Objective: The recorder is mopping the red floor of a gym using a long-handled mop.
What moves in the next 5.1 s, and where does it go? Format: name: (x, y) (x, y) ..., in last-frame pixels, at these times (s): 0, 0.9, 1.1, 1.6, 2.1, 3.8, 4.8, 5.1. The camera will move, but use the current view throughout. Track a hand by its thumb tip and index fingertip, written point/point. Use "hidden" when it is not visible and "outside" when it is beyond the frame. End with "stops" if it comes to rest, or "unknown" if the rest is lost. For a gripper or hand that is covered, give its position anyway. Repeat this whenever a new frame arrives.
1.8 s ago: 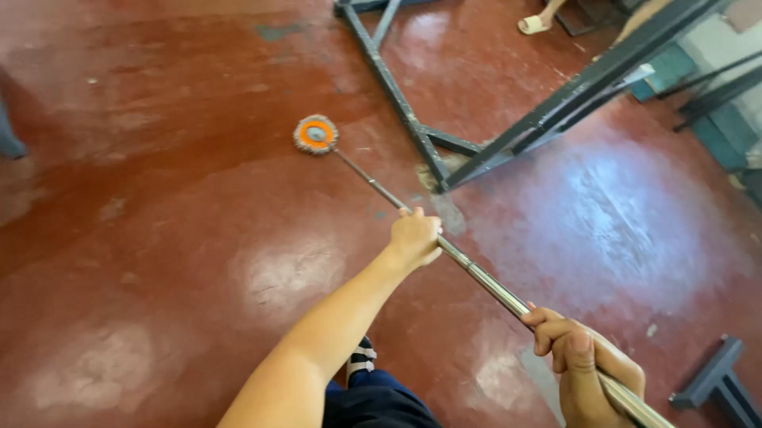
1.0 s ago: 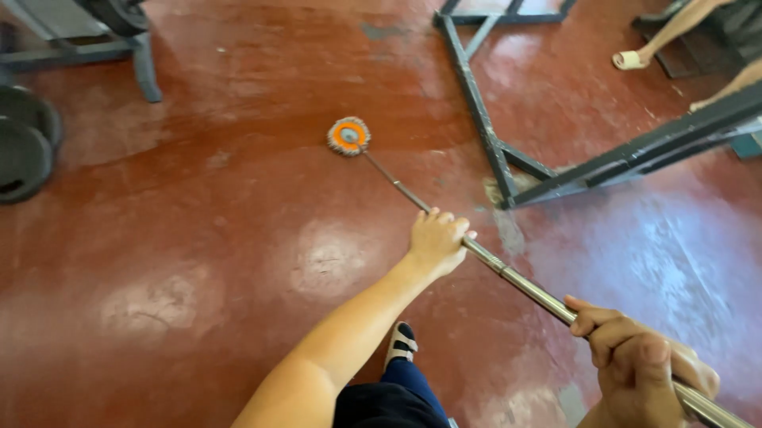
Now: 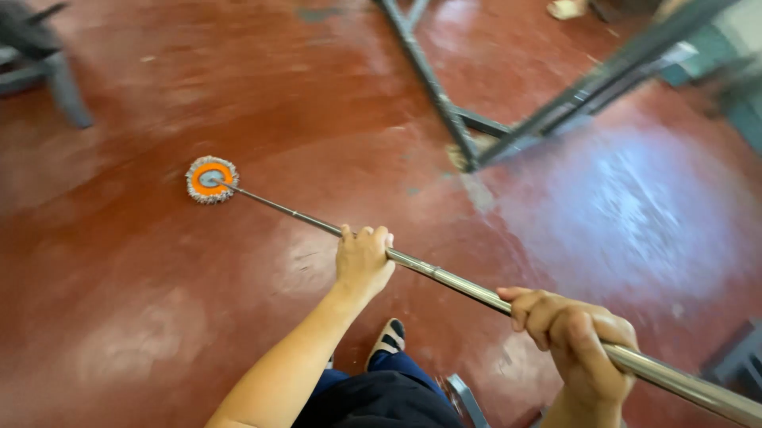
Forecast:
long-handled mop with round orange head: (329, 228) (482, 240) (480, 227) (493, 243) (506, 227) (535, 298) (485, 196) (491, 112)
left hand: (386, 246)/(382, 245) (483, 292)/(479, 282) (475, 277)/(472, 269) (515, 323)/(490, 313) (506, 281)/(488, 276) (522, 361)/(506, 354) (503, 263)/(481, 264) (506, 180)/(487, 181)
right hand: (579, 318)/(554, 354) outside (513, 409)/(492, 424) (498, 379)/(496, 396) outside outside outside (468, 365)/(469, 373)

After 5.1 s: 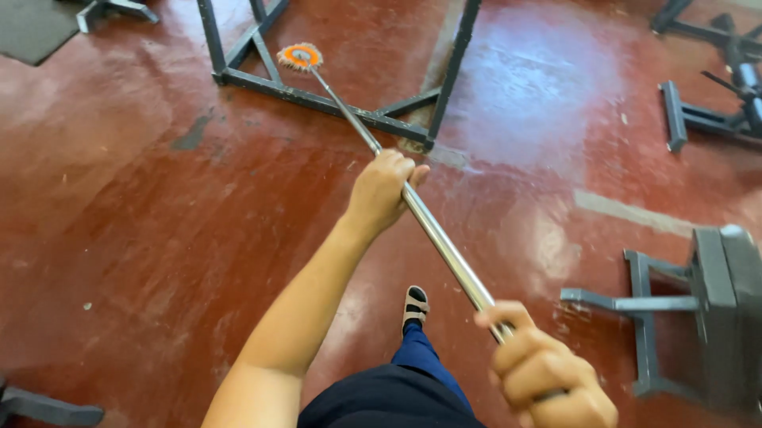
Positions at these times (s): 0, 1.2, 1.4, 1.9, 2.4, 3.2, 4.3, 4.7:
long-handled mop with round orange head: (371, 143) (305, 143) (309, 142) (263, 110) (282, 129) (325, 115) (361, 82) (334, 100)
left hand: (424, 170)/(409, 179) (348, 178)/(344, 187) (370, 176)/(367, 186) (321, 225)/(290, 194) (332, 212)/(301, 166) (362, 190)/(341, 155) (409, 180)/(401, 135) (393, 194)/(381, 160)
right hand: (529, 413)/(533, 412) (375, 250)/(382, 253) (428, 268)/(439, 283) (311, 193)/(321, 211) (310, 217)/(330, 235) (353, 198)/(363, 212) (392, 193)/(396, 191) (353, 211)/(355, 220)

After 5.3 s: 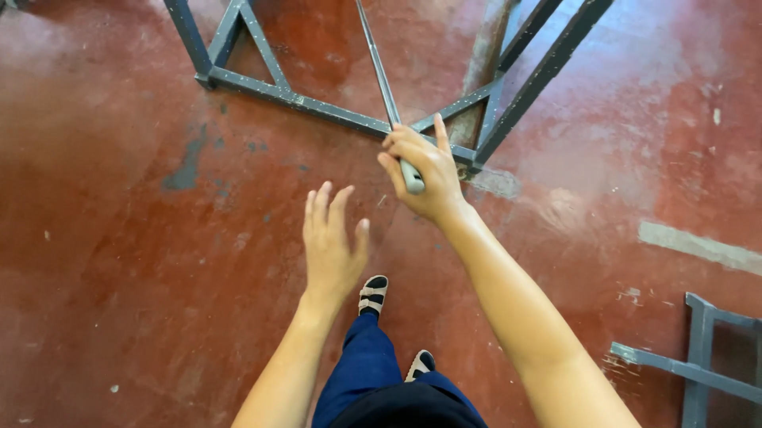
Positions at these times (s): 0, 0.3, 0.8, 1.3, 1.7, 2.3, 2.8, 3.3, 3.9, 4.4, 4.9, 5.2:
long-handled mop with round orange head: (379, 69) (413, 122) (402, 126) (372, 47) (366, 90) (402, 88) (404, 41) (549, 108) (516, 62) (582, 108) (612, 84) (539, 34)
left hand: (366, 226)/(354, 190) (433, 225)/(429, 176) (436, 237)/(423, 187) (336, 232)/(322, 200) (383, 218)/(376, 181) (427, 209)/(420, 162) (382, 196)/(377, 161) (515, 229)/(532, 185) (464, 204)/(467, 172) (538, 207)/(556, 183) (550, 206)/(567, 165) (470, 168)/(473, 134)
right hand: (383, 157)/(395, 165) (428, 237)/(438, 248) (411, 251)/(418, 255) (376, 149)/(388, 152) (395, 198)/(406, 204) (416, 202)/(425, 210) (403, 144)/(414, 150) (570, 289)/(578, 301) (493, 135)/(502, 146) (599, 219)/(600, 233) (597, 180)/(599, 198) (511, 111)/(518, 123)

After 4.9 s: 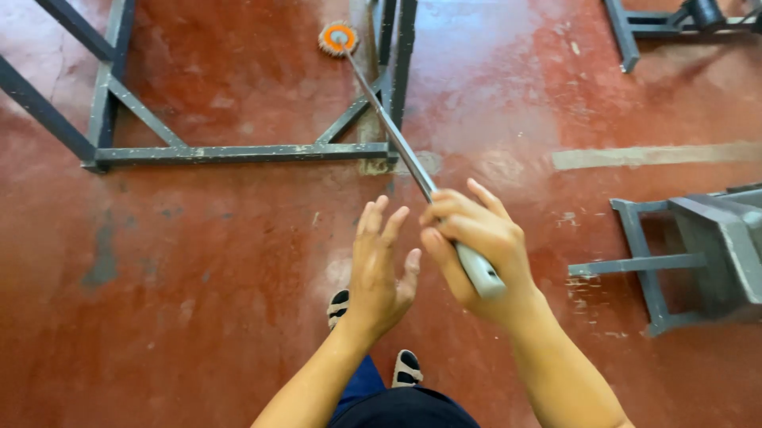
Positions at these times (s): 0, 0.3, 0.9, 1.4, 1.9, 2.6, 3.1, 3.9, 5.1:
long-handled mop with round orange head: (388, 122) (327, 65) (420, 145) (377, 262) (136, 364) (339, 356) (111, 388) (202, 302) (273, 335)
left hand: (413, 250)/(401, 208) (315, 240)/(296, 208) (456, 190)/(452, 176) (444, 281)/(427, 287) (244, 326)/(240, 327) (411, 327)/(404, 331) (238, 345)/(229, 352) (295, 292)/(288, 282) (348, 316)/(351, 320)
right hand: (420, 234)/(433, 250) (342, 152)/(356, 161) (486, 309)/(489, 316) outside outside outside outside outside outside

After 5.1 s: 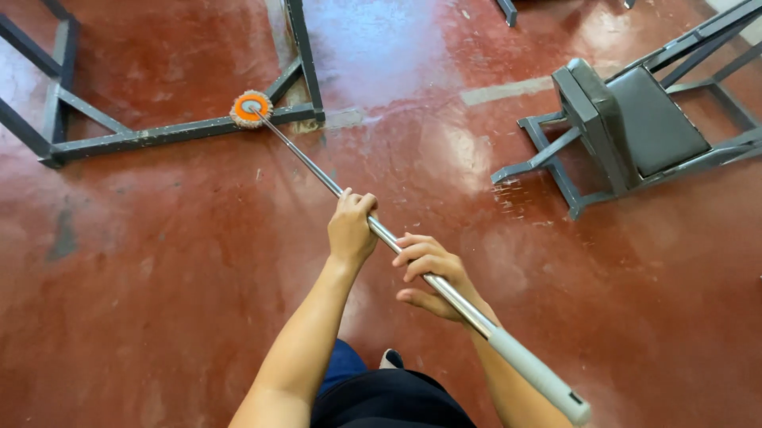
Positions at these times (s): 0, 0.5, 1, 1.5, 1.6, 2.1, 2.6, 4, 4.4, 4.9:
long-handled mop with round orange head: (330, 184) (397, 216) (414, 198) (378, 171) (372, 165) (381, 149) (379, 116) (387, 159) (361, 128) (351, 93)
left hand: (371, 210)/(374, 210) (461, 259)/(463, 255) (448, 240)/(449, 237) (399, 208)/(401, 205) (393, 204)/(395, 201) (394, 195)/(398, 187) (395, 187)/(394, 151) (451, 201)/(437, 224) (401, 202)/(380, 170) (361, 207)/(342, 178)
right hand: (404, 297)/(410, 282) (580, 409)/(544, 384) (485, 359)/(491, 349) (540, 356)/(526, 360) (509, 337)/(504, 347) (492, 309)/(489, 317) (439, 222)/(440, 227) (436, 296)/(460, 305) (386, 199)/(392, 204) (377, 161)/(375, 149)

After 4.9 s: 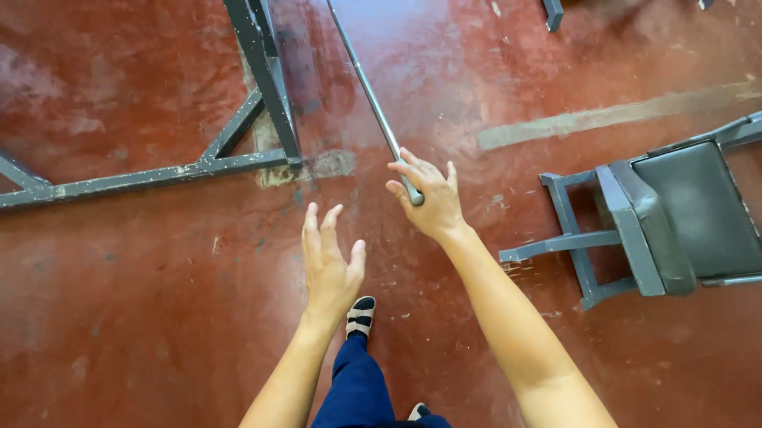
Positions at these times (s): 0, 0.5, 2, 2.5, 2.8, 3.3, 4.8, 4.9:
long-handled mop with round orange head: (367, 90) (410, 156) (396, 131) (390, 112) (414, 130) (599, 357) (391, 36) (391, 32)
left hand: (361, 245)/(341, 210) (434, 247)/(433, 198) (437, 194)/(418, 214) (436, 156)/(419, 180) (462, 168)/(446, 196) outside (433, 85)/(419, 108) (435, 81)/(421, 104)
right hand: (389, 186)/(389, 168) (432, 279)/(434, 263) (407, 276)/(418, 278) (420, 228)/(432, 236) (463, 244)/(475, 256) outside (419, 132)/(428, 145) (422, 129)/(431, 142)

